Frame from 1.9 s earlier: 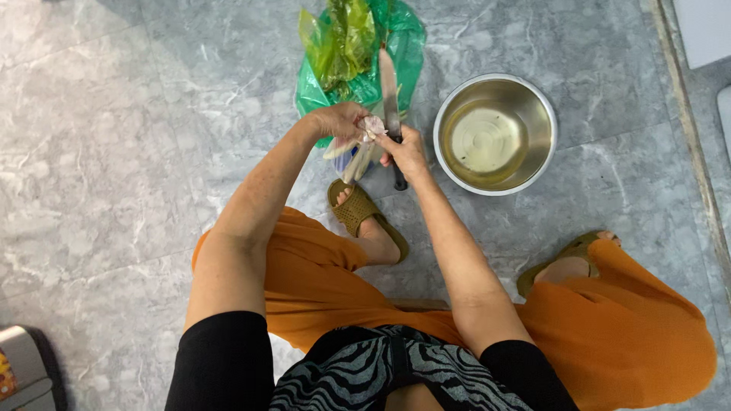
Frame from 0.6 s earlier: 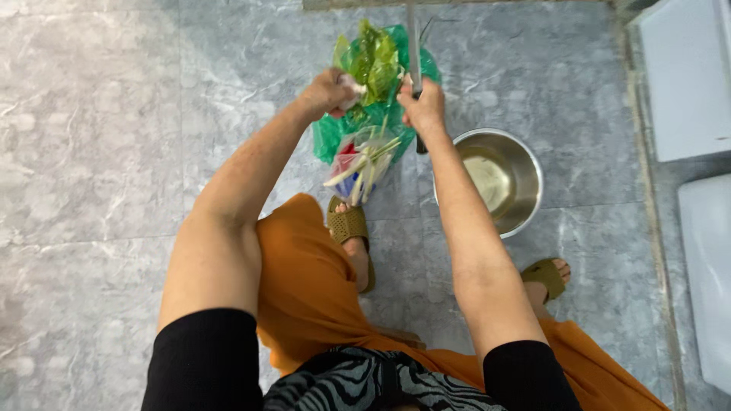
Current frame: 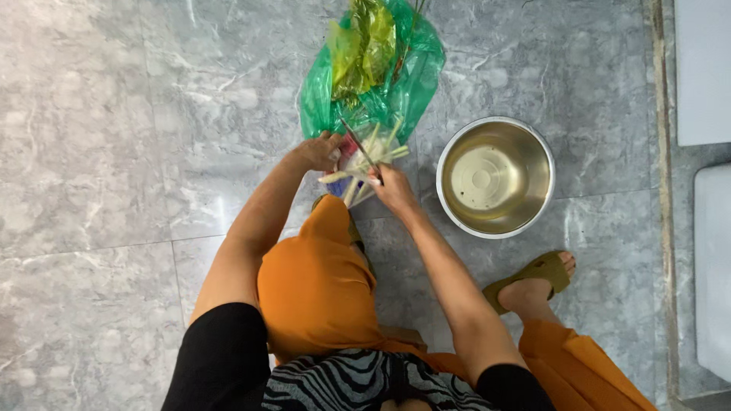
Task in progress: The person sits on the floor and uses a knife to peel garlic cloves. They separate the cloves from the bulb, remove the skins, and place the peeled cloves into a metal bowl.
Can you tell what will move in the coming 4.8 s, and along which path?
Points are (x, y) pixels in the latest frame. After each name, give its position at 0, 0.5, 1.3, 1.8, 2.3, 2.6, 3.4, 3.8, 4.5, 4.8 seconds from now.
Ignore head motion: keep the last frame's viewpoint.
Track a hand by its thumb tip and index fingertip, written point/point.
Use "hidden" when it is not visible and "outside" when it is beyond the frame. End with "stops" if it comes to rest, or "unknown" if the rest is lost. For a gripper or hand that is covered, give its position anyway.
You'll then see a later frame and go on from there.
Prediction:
black-handled kitchen knife: (365, 154) (385, 227) (409, 175) (377, 183) (408, 210) (424, 180) (399, 160) (397, 154) (395, 157) (372, 162)
garlic bulb: (335, 154) (326, 230) (299, 212) (285, 203) (296, 198) (365, 164) (376, 176) (371, 176) (356, 174) (361, 177)
green plastic bag with scraps: (371, 71) (360, 147) (367, 156) (357, 154) (357, 165) (344, 171) stops
clear bag with lemongrass stalks: (363, 167) (395, 257) (396, 274) stops
left hand: (336, 169)/(345, 147) (332, 237)/(334, 223) (354, 203)/(372, 161) (298, 214)/(291, 208) (301, 199)/(295, 197) (364, 160)/(365, 148) (363, 161)/(374, 155) (379, 193)/(371, 161) (355, 178)/(357, 162) (355, 171)/(363, 167)
right hand: (370, 177)/(371, 172) (397, 248)/(396, 242) (396, 192)/(397, 184) (377, 202)/(382, 181) (405, 219)/(408, 215) (418, 187)/(414, 177) (378, 175)/(383, 172) (389, 168)/(391, 173) (374, 174)/(377, 165) (360, 184)/(364, 171)

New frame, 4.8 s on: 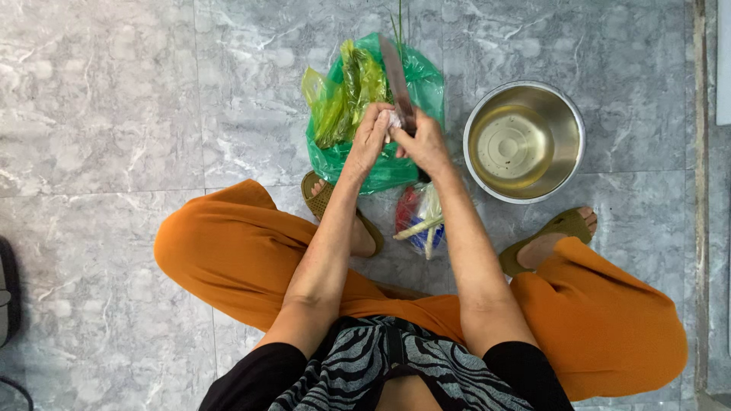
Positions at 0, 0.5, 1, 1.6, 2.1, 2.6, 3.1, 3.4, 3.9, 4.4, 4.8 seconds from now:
black-handled kitchen knife: (403, 105) (421, 95) (415, 104) (392, 100) (402, 103) (433, 99) (428, 108) (412, 108) (428, 103) (424, 108) (419, 122)
garlic bulb: (391, 121) (399, 123) (388, 116) (389, 112) (390, 113) (388, 108) (373, 102) (377, 112) (380, 111) (380, 115) (362, 105)
left hand: (385, 114)/(393, 111) (388, 107)/(398, 113) (368, 105)/(384, 102) (387, 112)/(390, 97) (399, 114)/(392, 96) (386, 113)/(377, 92) (358, 105)/(366, 92) (384, 116)/(371, 99) (378, 113)/(376, 100) (373, 114)/(384, 112) (343, 104)/(359, 96)
right hand: (391, 127)/(394, 115) (409, 109)/(405, 112) (405, 120)/(403, 113) (395, 120)/(401, 98) (404, 112)/(412, 105) (412, 103)/(410, 105) (404, 113)/(405, 111) (400, 110)/(399, 115) (401, 110)/(403, 113) (396, 115)/(400, 115) (393, 126)/(396, 127)

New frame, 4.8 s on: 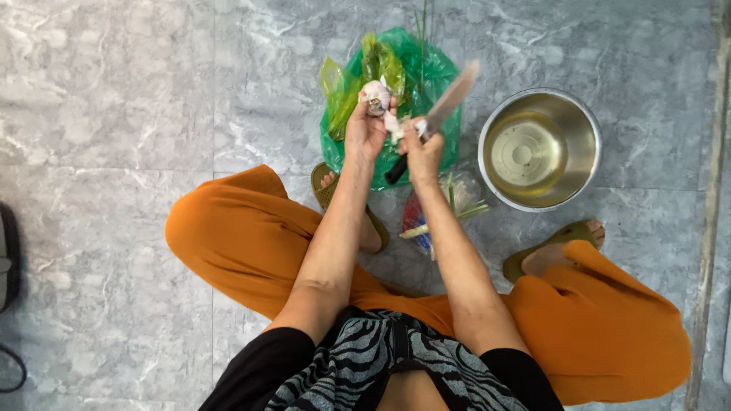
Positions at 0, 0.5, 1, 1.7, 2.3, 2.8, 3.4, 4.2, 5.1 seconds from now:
black-handled kitchen knife: (434, 120) (447, 108) (413, 97) (429, 103) (426, 100) (407, 99) (422, 103) (423, 125) (417, 106)
garlic bulb: (376, 97) (378, 98) (396, 118) (396, 118) (391, 108) (398, 116) (391, 112) (381, 120) (394, 125)
left hand: (357, 95)/(373, 88) (361, 93)/(373, 90) (387, 105)/(388, 105) (378, 98)/(400, 104) (369, 95)/(384, 89) (379, 97)/(389, 98) (366, 96)/(390, 105) (366, 105)/(386, 112) (378, 103)/(395, 120)
right hand: (407, 121)/(410, 123) (421, 112)/(429, 111) (406, 106)/(404, 108) (413, 105)/(408, 113) (412, 112)/(413, 105) (396, 122)/(403, 107) (410, 116)/(401, 117) (415, 120)/(409, 115) (403, 122)/(401, 120)

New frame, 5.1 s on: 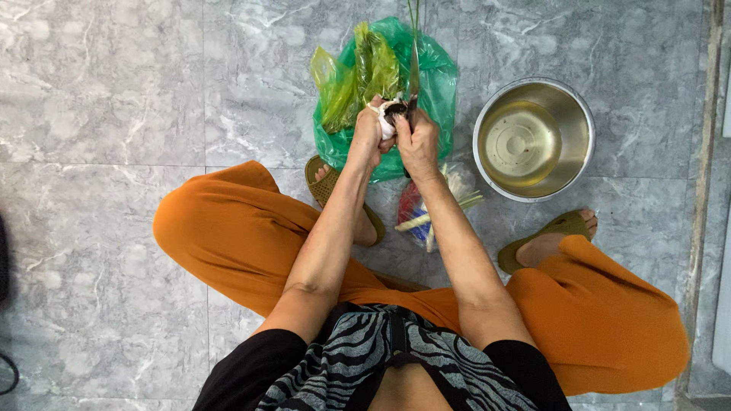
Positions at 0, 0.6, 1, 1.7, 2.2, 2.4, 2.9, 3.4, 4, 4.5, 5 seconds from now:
black-handled kitchen knife: (413, 97) (412, 106) (386, 111) (391, 135) (395, 133) (394, 136) (391, 128) (400, 109) (390, 102) (418, 114) (415, 110)
left hand: (374, 95)/(391, 112) (371, 102)/(386, 117) (373, 93)/(388, 119) (389, 93)/(396, 108) (390, 100)/(397, 105) (390, 98)/(400, 105) (388, 104)/(396, 110) (387, 98)/(398, 107) (383, 99)/(387, 110) (377, 103)/(388, 105) (355, 104)/(375, 104)
right hand: (399, 114)/(398, 113) (395, 114)/(395, 124) (408, 124)/(408, 95) (387, 148)/(413, 99) (383, 143)/(414, 103) (378, 145)/(415, 97) (374, 136)/(404, 101) (406, 109)/(406, 112) (396, 113)/(396, 102) (427, 107)/(397, 110) (419, 95)/(409, 100)

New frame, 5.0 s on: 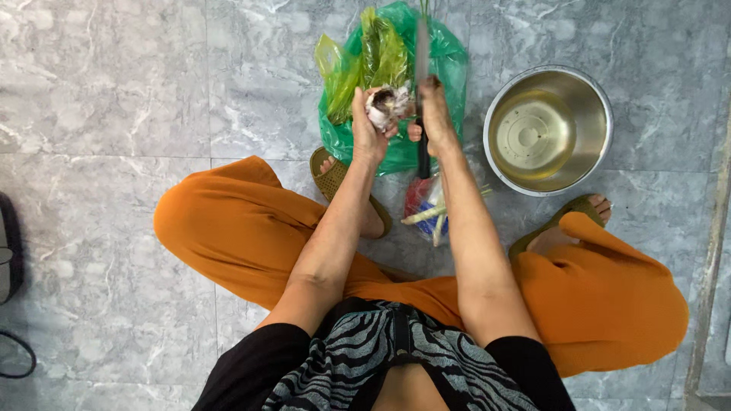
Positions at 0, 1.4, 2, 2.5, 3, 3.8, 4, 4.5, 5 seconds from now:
black-handled kitchen knife: (423, 99) (403, 98) (415, 103) (439, 113) (429, 100) (412, 109) (409, 111) (429, 117) (434, 122)
garlic bulb: (386, 106) (389, 113) (394, 111) (403, 110) (400, 107) (397, 119) (397, 124) (400, 133) (403, 190)
left hand: (360, 94)/(381, 93) (389, 119)/(383, 104) (393, 119)/(389, 103) (403, 123)/(404, 109) (397, 117)/(398, 97) (396, 118)/(397, 108) (393, 118)/(398, 112) (389, 129)/(399, 127) (425, 177)/(421, 174)
right hand: (427, 84)/(416, 89) (403, 108)/(411, 108) (404, 114)/(413, 112) (422, 120)/(425, 127) (416, 119)/(422, 104) (412, 119)/(418, 117) (408, 121)/(415, 121) (416, 127)/(416, 135) (420, 120)/(412, 121)

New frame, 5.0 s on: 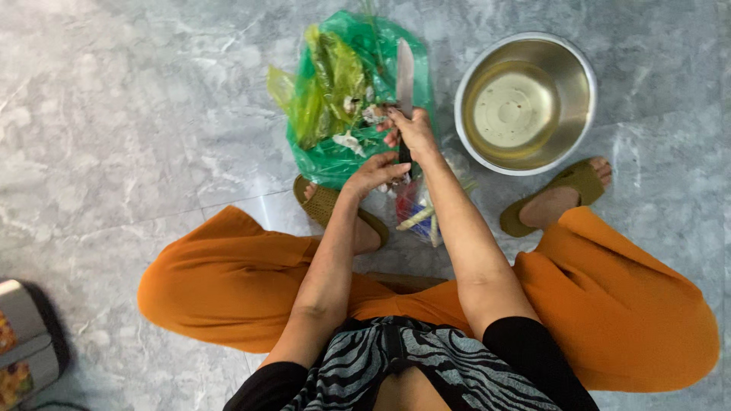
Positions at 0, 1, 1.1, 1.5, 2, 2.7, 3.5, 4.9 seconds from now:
black-handled kitchen knife: (404, 108) (443, 107) (503, 116) (491, 146) (491, 146) (482, 141) stops
garlic bulb: (391, 183) (382, 178) (382, 179) (382, 180) (379, 180) (377, 178) (371, 179) (367, 174)
left hand: (408, 166)/(407, 162) (396, 166)/(388, 158) (396, 163)/(387, 156) (396, 163)/(391, 157) (387, 160)/(386, 157) (384, 159)/(382, 156) (377, 158)/(375, 157) (371, 155)/(371, 156)
right hand: (392, 109)/(385, 111) (433, 105)/(434, 109) (487, 113)/(486, 117) (504, 131)/(513, 133) (503, 136)/(502, 136) (486, 116)/(483, 125) (505, 128)/(506, 129) (509, 113)/(501, 135)

